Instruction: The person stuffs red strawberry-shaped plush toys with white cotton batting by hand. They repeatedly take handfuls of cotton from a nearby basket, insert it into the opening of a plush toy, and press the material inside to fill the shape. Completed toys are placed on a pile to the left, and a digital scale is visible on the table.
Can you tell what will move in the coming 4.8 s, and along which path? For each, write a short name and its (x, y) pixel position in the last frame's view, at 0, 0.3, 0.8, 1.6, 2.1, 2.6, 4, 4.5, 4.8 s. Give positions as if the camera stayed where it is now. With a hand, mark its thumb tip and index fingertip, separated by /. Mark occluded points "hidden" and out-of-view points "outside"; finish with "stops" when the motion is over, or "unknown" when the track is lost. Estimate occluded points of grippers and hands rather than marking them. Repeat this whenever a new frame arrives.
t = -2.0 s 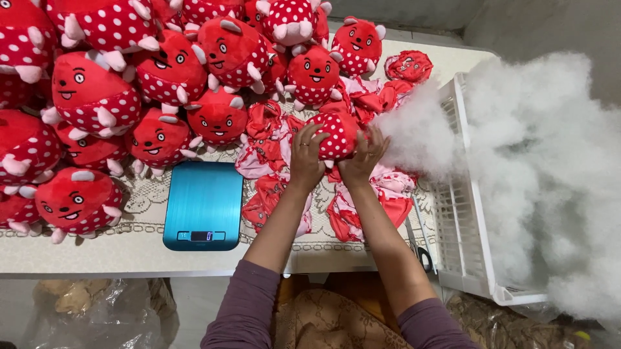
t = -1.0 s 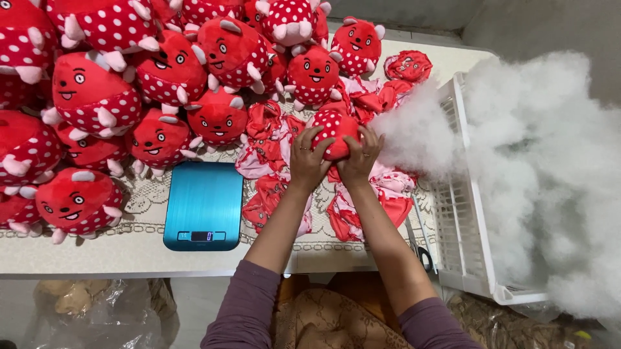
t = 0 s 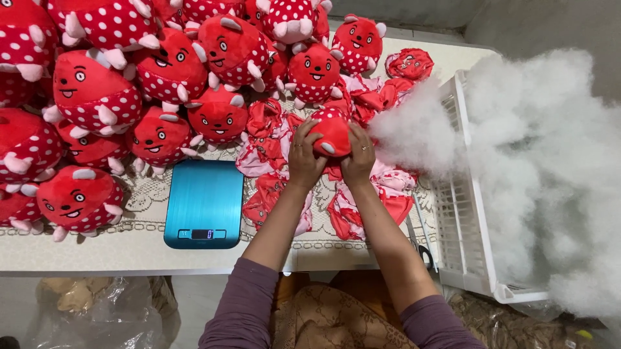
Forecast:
left hand: (328, 143)/(321, 134) (321, 143)/(321, 122) (317, 142)/(320, 121) (327, 138)/(318, 121) (323, 138)/(323, 124) (331, 144)/(334, 126) (328, 143)/(335, 128) (327, 145)/(338, 132) (324, 144)/(331, 134)
right hand: (343, 137)/(345, 131) (341, 136)/(346, 126) (338, 138)/(352, 121) (334, 140)/(340, 127) (332, 138)/(344, 121) (332, 150)/(337, 136) (340, 142)/(341, 135) (340, 142)/(340, 142) (334, 141)/(347, 133)

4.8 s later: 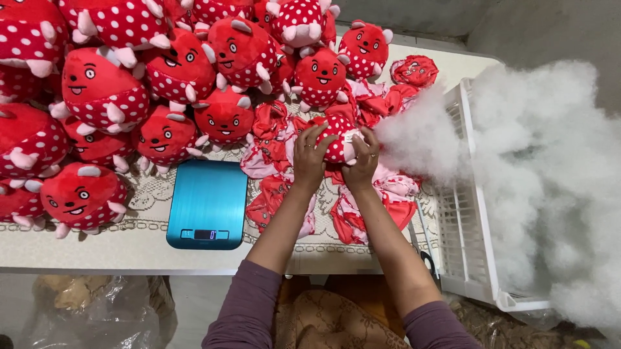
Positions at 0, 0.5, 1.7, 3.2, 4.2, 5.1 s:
left hand: (330, 146)/(337, 136) (336, 149)/(338, 134) (329, 154)/(338, 134) (323, 144)/(323, 138) (336, 149)/(330, 131) (325, 155)/(328, 136)
right hand: (340, 143)/(353, 136) (335, 148)/(354, 138) (332, 149)/(358, 132) (335, 148)/(362, 139) (346, 146)/(350, 135) (334, 157)/(356, 127)

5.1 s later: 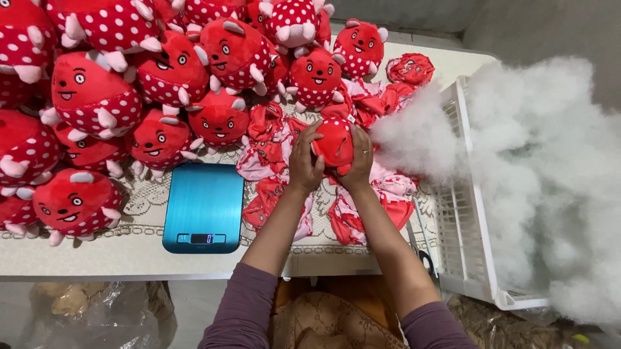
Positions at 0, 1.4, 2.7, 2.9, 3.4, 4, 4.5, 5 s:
left hand: (321, 156)/(323, 137) (325, 149)/(324, 125) (341, 163)/(333, 125) (322, 149)/(326, 133) (319, 144)/(326, 133) (328, 150)/(339, 129) (366, 143)/(376, 117) (374, 147)/(381, 122)
right hand: (329, 157)/(351, 127) (329, 150)/(337, 142) (343, 143)/(350, 129) (333, 144)/(343, 131) (339, 143)/(344, 130) (362, 141)/(355, 121) (369, 136)/(372, 131) (383, 131)/(381, 126)

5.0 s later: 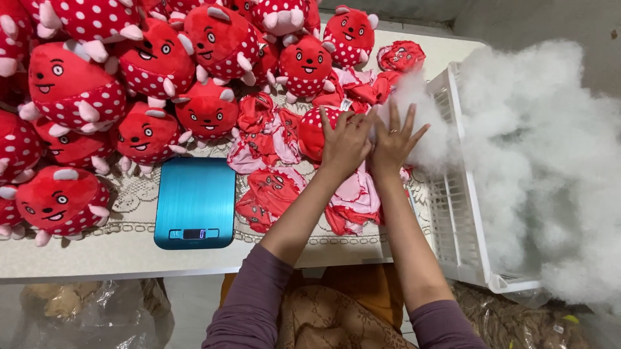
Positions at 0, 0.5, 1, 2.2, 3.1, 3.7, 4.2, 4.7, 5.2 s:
small tuft of white cotton: hidden (375, 131) (349, 123) (328, 137) (333, 139) hidden hidden hidden hidden
left hand: (367, 137)/(374, 112) (364, 129)/(364, 128) (339, 132)/(339, 119) (321, 135)/(319, 109) (326, 137)/(324, 115) (327, 140)/(327, 120) (335, 146)/(327, 113) (333, 158)/(330, 117) (333, 153)/(328, 115)
right hand: (376, 121)/(374, 116) (382, 121)/(383, 120) (369, 126)/(391, 97) (324, 138)/(327, 136) (332, 136)/(335, 129) (337, 127)/(333, 122) (333, 122)/(335, 124) (337, 105)/(338, 110) (341, 119)/(332, 109)

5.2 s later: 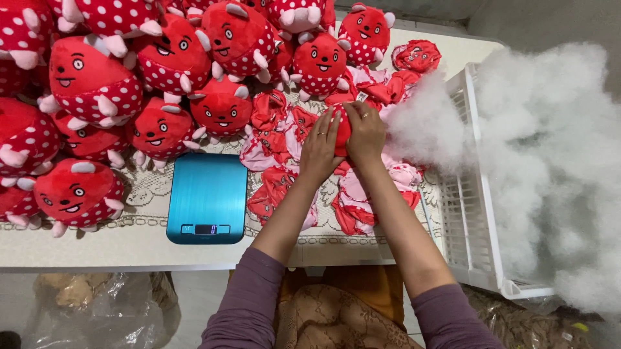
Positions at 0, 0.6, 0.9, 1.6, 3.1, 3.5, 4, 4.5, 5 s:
red polka-dot plush toy: (342, 129) (342, 129) (343, 129) (343, 129) (326, 128) stops
left hand: (344, 152)/(340, 113) (339, 152)/(340, 116) (340, 153)/(341, 117) (331, 145)/(340, 114) (320, 130)/(324, 125) (328, 132)/(324, 113) (322, 134)/(334, 120) (330, 134)/(337, 123) (320, 138)/(335, 128)
right hand: (354, 118)/(344, 107) (347, 106)/(348, 108) (345, 114)/(348, 105) (343, 119)/(340, 107) (337, 129)/(331, 120) (333, 127)/(339, 113) (344, 128)/(339, 120) (342, 126)/(344, 120) (337, 128)/(341, 119)

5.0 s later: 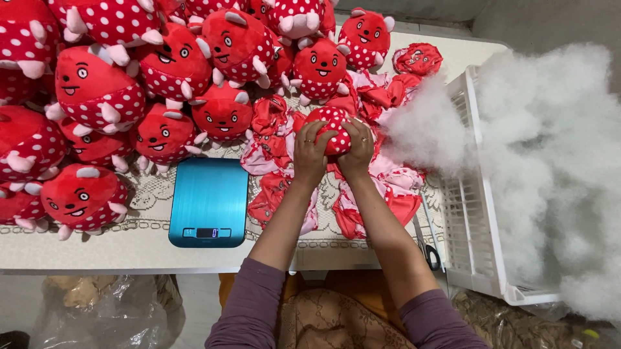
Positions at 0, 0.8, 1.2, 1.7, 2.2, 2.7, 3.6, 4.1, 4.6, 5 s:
left hand: (321, 141)/(336, 131) (329, 137)/(336, 129) (327, 136)/(338, 124) (326, 140)/(334, 126) (333, 137)/(336, 125) (330, 140)/(331, 125) (325, 148)/(328, 116) (334, 151)/(334, 118) (324, 140)/(330, 116) (328, 136)/(329, 115)
right hand: (338, 132)/(342, 123) (336, 133)/(350, 124) (335, 131)/(340, 125) (331, 142)/(343, 123) (340, 131)/(346, 125) (340, 131)/(343, 125) (340, 130)/(340, 123) (336, 134)/(344, 125) (338, 133)/(335, 125) (342, 134)/(340, 128)

